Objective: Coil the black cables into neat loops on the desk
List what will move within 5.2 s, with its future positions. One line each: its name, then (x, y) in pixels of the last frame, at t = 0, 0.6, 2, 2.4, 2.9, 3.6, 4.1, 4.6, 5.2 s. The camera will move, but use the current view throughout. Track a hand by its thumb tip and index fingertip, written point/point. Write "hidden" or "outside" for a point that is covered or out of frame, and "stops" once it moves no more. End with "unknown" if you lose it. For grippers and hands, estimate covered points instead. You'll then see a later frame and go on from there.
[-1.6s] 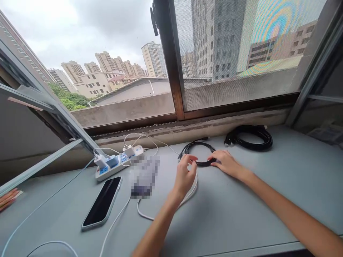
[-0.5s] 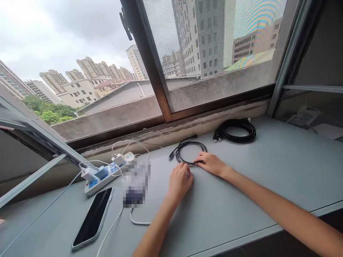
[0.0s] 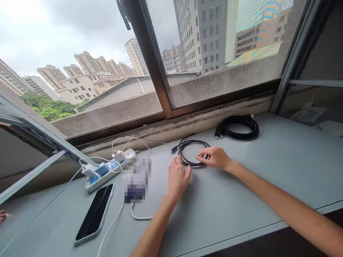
thin black coiled cable: (194, 152) (196, 153) (190, 159) (194, 158) (195, 161) (185, 154) (195, 157) (199, 154) (202, 154)
left hand: (188, 166)/(182, 157) (190, 168)/(186, 154) (177, 158)/(178, 157) (182, 163)/(185, 166) (185, 155)/(182, 157) (169, 150)/(168, 170) (183, 162)/(178, 181) (189, 156)/(189, 162) (184, 148)/(182, 166)
right hand: (198, 157)/(199, 158) (208, 149)/(208, 142) (201, 153)/(201, 140) (203, 151)/(200, 135) (203, 148)/(198, 146) (199, 146)/(197, 144) (203, 150)/(207, 130) (210, 142)/(225, 151) (210, 141)/(216, 148)

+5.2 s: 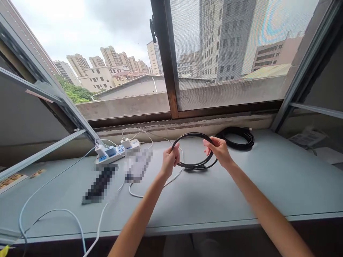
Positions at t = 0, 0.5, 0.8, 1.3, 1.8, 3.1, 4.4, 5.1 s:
thin black coiled cable: (194, 151) (203, 146) (201, 147) (200, 147) (198, 139) (201, 137) (204, 134) (193, 143)
left hand: (180, 143)/(177, 158) (195, 147)/(194, 155) (198, 152)/(201, 162) (202, 158)/(210, 179) (194, 150)/(197, 151) (187, 144)/(189, 147) (176, 139)/(181, 144) (192, 146)/(199, 156)
right hand: (203, 141)/(207, 149) (214, 135)/(214, 133) (214, 137)/(215, 134) (217, 139)/(216, 134) (211, 141)/(208, 137) (215, 145)/(214, 147) (217, 141)/(213, 143) (205, 150)/(200, 156)

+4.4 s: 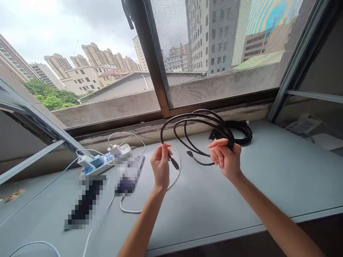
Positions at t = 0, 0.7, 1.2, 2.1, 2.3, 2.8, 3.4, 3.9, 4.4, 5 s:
thin black coiled cable: (199, 137) (187, 148) (192, 157) (196, 171) (198, 172) (199, 173) (200, 175) (202, 180) (199, 184) (195, 183)
left hand: (168, 144)/(174, 149) (187, 151)/(196, 161) (179, 147)/(182, 153) (180, 151)/(184, 159) (181, 154)/(186, 157) (184, 153)/(183, 151) (190, 154)/(190, 156) (190, 157)/(191, 158) (186, 155)/(188, 156) (186, 155)/(187, 156)
right hand: (216, 144)/(210, 148) (202, 157)/(196, 166) (198, 144)/(203, 129) (194, 148)/(191, 147) (193, 150)/(193, 153) (192, 152)/(188, 151) (191, 154)/(189, 153) (192, 153)/(191, 154) (189, 166)/(187, 158) (188, 163)/(190, 161)

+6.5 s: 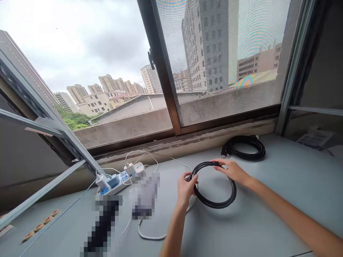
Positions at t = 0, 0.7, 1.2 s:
thin black coiled cable: (213, 184) (215, 172) (211, 168)
left hand: (200, 173)/(194, 174) (207, 175)/(197, 173) (209, 181)/(203, 169)
right hand: (214, 166)/(211, 163) (222, 158)/(219, 156) (222, 163)/(219, 155)

